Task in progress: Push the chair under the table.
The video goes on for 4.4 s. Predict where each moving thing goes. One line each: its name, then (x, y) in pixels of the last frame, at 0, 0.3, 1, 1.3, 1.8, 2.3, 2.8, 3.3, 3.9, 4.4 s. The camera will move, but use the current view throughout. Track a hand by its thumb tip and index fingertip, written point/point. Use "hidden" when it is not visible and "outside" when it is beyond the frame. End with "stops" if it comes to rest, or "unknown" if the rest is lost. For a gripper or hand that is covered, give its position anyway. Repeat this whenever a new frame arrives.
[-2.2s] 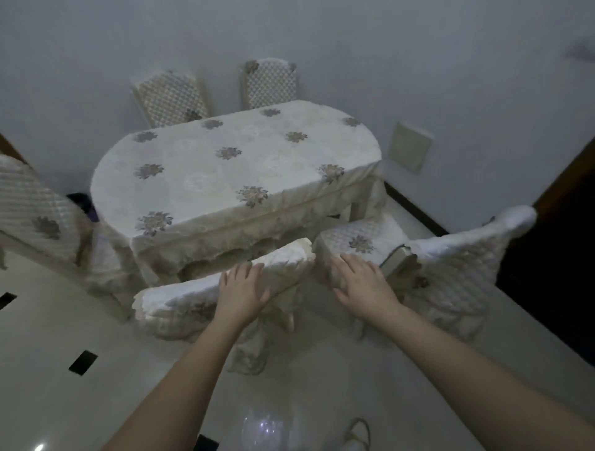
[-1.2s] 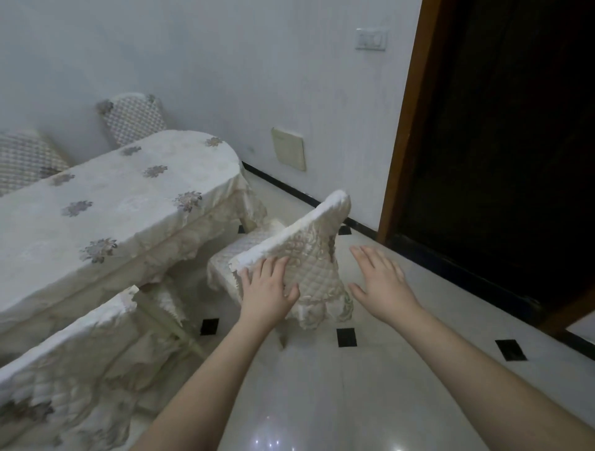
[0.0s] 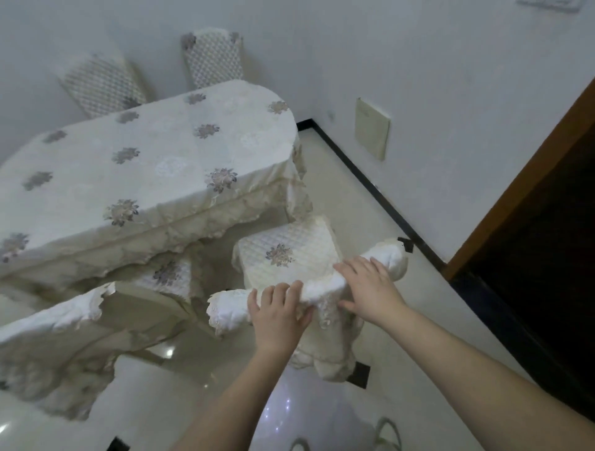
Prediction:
dining chair with quilted cream cover: (314, 302) (310, 302) (308, 302) (307, 305) (307, 314) (296, 324) (282, 315) (256, 306) (253, 282) (254, 277)
left hand: (310, 306)/(295, 286) (302, 306)/(284, 294) (261, 318)/(253, 308) (262, 317)/(253, 307) (259, 329)/(251, 324) (242, 347)/(230, 339) (225, 330)/(213, 317) (187, 311)/(182, 304) (183, 276)/(181, 268) (189, 269)/(184, 257)
right hand: (336, 298)/(334, 259) (342, 288)/(334, 266) (353, 282)/(342, 269) (357, 283)/(344, 276) (357, 298)/(345, 288) (337, 297)/(322, 289) (316, 290)/(301, 278) (276, 275)/(266, 268) (263, 248)/(259, 241) (265, 238)/(260, 233)

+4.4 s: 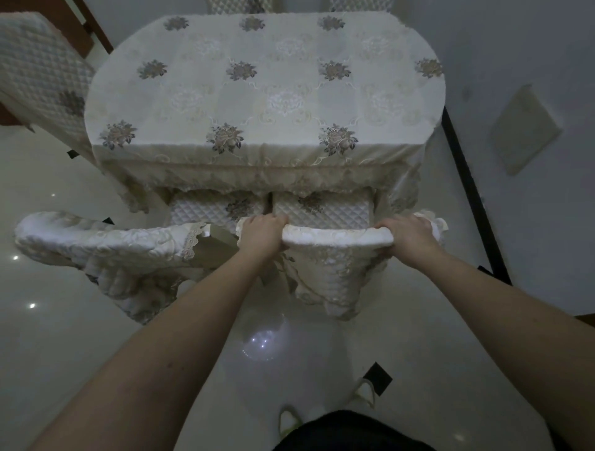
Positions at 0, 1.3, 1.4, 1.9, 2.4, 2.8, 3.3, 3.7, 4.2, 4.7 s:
dining chair with quilted cream cover: (330, 260) (332, 255) (331, 253) (333, 251) (335, 256) (335, 253) (334, 257) (333, 255) (342, 255) (342, 255)
left hand: (286, 242)/(284, 226) (314, 255)/(305, 217) (310, 247)/(305, 219) (293, 243)/(301, 228) (296, 245)/(303, 224) (291, 243)/(303, 226) (303, 247)/(305, 220) (301, 266)/(300, 223) (342, 243)/(341, 199) outside
right hand: (379, 242)/(373, 232) (348, 243)/(361, 215) (351, 243)/(361, 216) (357, 241)/(362, 220) (360, 244)/(365, 222) (365, 249)/(370, 230) (364, 240)/(367, 218) (356, 262)/(370, 219) (409, 235)/(418, 220) outside

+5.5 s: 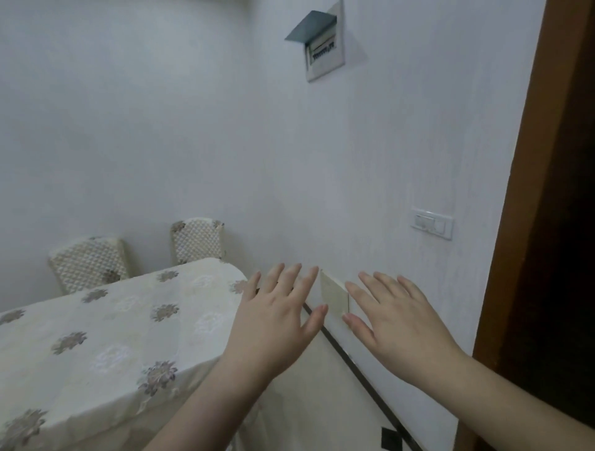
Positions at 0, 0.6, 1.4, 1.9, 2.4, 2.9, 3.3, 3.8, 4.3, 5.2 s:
left hand: (324, 305)/(313, 271) (288, 239)/(283, 222) (302, 227)/(294, 223) (272, 222)/(265, 218) (268, 219)/(261, 218) (257, 214)/(251, 213) (238, 210)/(232, 210) (226, 213)/(221, 213) (217, 210)/(211, 210) (197, 230)/(192, 219)
right hand: (350, 312)/(359, 298) (316, 240)/(325, 240) (319, 227)/(320, 226) (285, 221)/(288, 220) (279, 217)/(281, 216) (264, 209)/(264, 209) (247, 205)/(248, 206) (234, 206)/(235, 206) (222, 205)/(220, 202) (210, 221)/(209, 217)

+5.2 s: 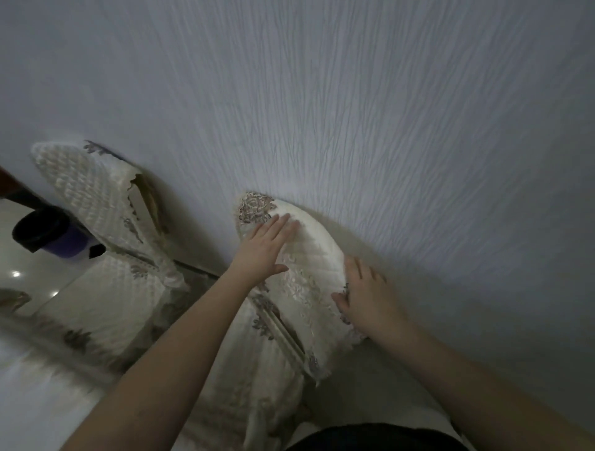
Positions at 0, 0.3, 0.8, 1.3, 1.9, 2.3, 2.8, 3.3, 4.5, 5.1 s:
dining chair with quilted floral cover: (297, 288) (299, 285) (296, 287) (254, 289) (204, 301) (204, 298) (211, 296) (203, 295) stops
left hand: (287, 269)/(292, 220) (287, 248)/(301, 205) (294, 248)/(296, 214) (243, 250)/(238, 216) (176, 270)/(164, 234) (181, 266)/(167, 234) (186, 265)/(164, 235) (261, 274)/(222, 292) (263, 295)/(239, 307) (264, 298)/(241, 305)
right hand: (331, 290)/(348, 253) (330, 300)/(344, 250) (327, 298)/(340, 250) (283, 295)/(285, 244) (217, 299)/(208, 250) (223, 298)/(215, 257) (218, 255)/(215, 250) (194, 268)/(195, 244) (206, 273)/(203, 271) (207, 271)/(196, 267)

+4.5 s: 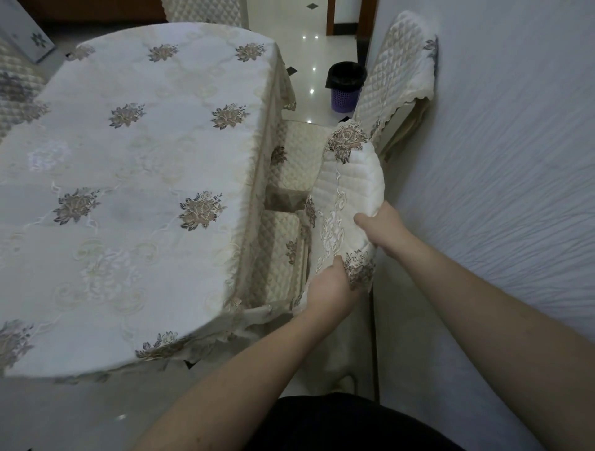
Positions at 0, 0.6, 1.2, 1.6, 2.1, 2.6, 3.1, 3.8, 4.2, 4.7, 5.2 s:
dining chair with quilted floral cover: (333, 228) (334, 227) (335, 228) (335, 224) (317, 231) (317, 231) (317, 231) hidden hidden hidden hidden
left hand: (359, 282)/(339, 262) (357, 284)/(341, 263) (353, 280)/(340, 259) (362, 295)/(339, 260) (253, 275)/(251, 241) (131, 335)/(148, 276) outside unknown
right hand: (355, 216)/(358, 212) (357, 217)/(358, 205) (357, 217)/(358, 205) (347, 228)/(377, 214) (336, 282)/(346, 257) (214, 309)/(240, 264) outside/(10, 236) unknown

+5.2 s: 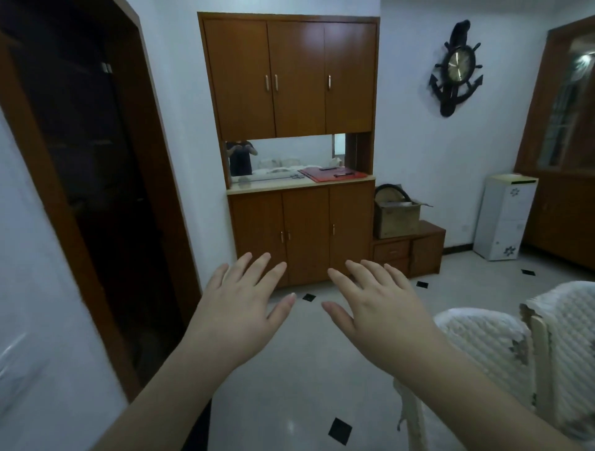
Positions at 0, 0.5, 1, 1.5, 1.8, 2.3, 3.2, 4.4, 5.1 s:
left hand: (298, 287)/(286, 251) (289, 232)/(287, 213) (313, 204)/(311, 193) (319, 191)/(319, 184) (355, 188)/(358, 180) (433, 180)/(442, 177) (545, 179)/(556, 176) outside outside
right hand: (325, 297)/(335, 278) (303, 231)/(313, 220) (331, 209)/(337, 208) (327, 199)/(333, 200) (358, 194)/(368, 194) (438, 188)/(452, 189) (549, 180)/(564, 180) outside outside

